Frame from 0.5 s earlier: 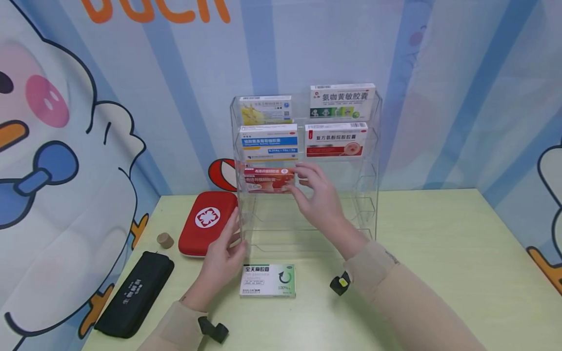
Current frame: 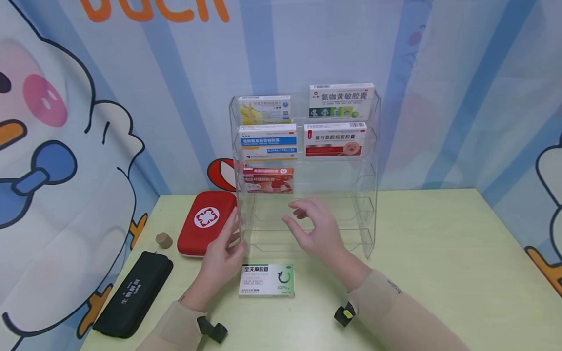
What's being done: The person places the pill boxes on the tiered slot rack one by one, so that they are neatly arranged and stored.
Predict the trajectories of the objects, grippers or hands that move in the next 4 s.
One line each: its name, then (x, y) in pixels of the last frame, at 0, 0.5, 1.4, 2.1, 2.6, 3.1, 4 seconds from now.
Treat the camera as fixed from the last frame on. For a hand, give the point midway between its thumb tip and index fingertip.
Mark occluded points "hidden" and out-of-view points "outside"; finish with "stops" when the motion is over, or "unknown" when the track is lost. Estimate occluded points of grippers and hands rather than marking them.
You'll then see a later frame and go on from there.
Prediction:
white and green pill box with circular arrow: (266, 280) (266, 280) (266, 280) (268, 281) (270, 276) (290, 249) (338, 166)
right hand: (286, 210) (282, 236) (277, 263) (276, 268) (281, 259) (302, 238) (354, 166)

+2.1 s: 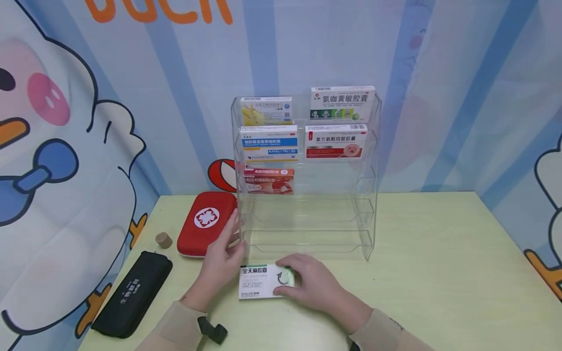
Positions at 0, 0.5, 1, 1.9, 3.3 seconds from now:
white and green pill box with circular arrow: (267, 282) (270, 277) (290, 250) (338, 168) (334, 177)
right hand: (275, 269) (281, 260) (302, 239) (354, 168) (346, 173)

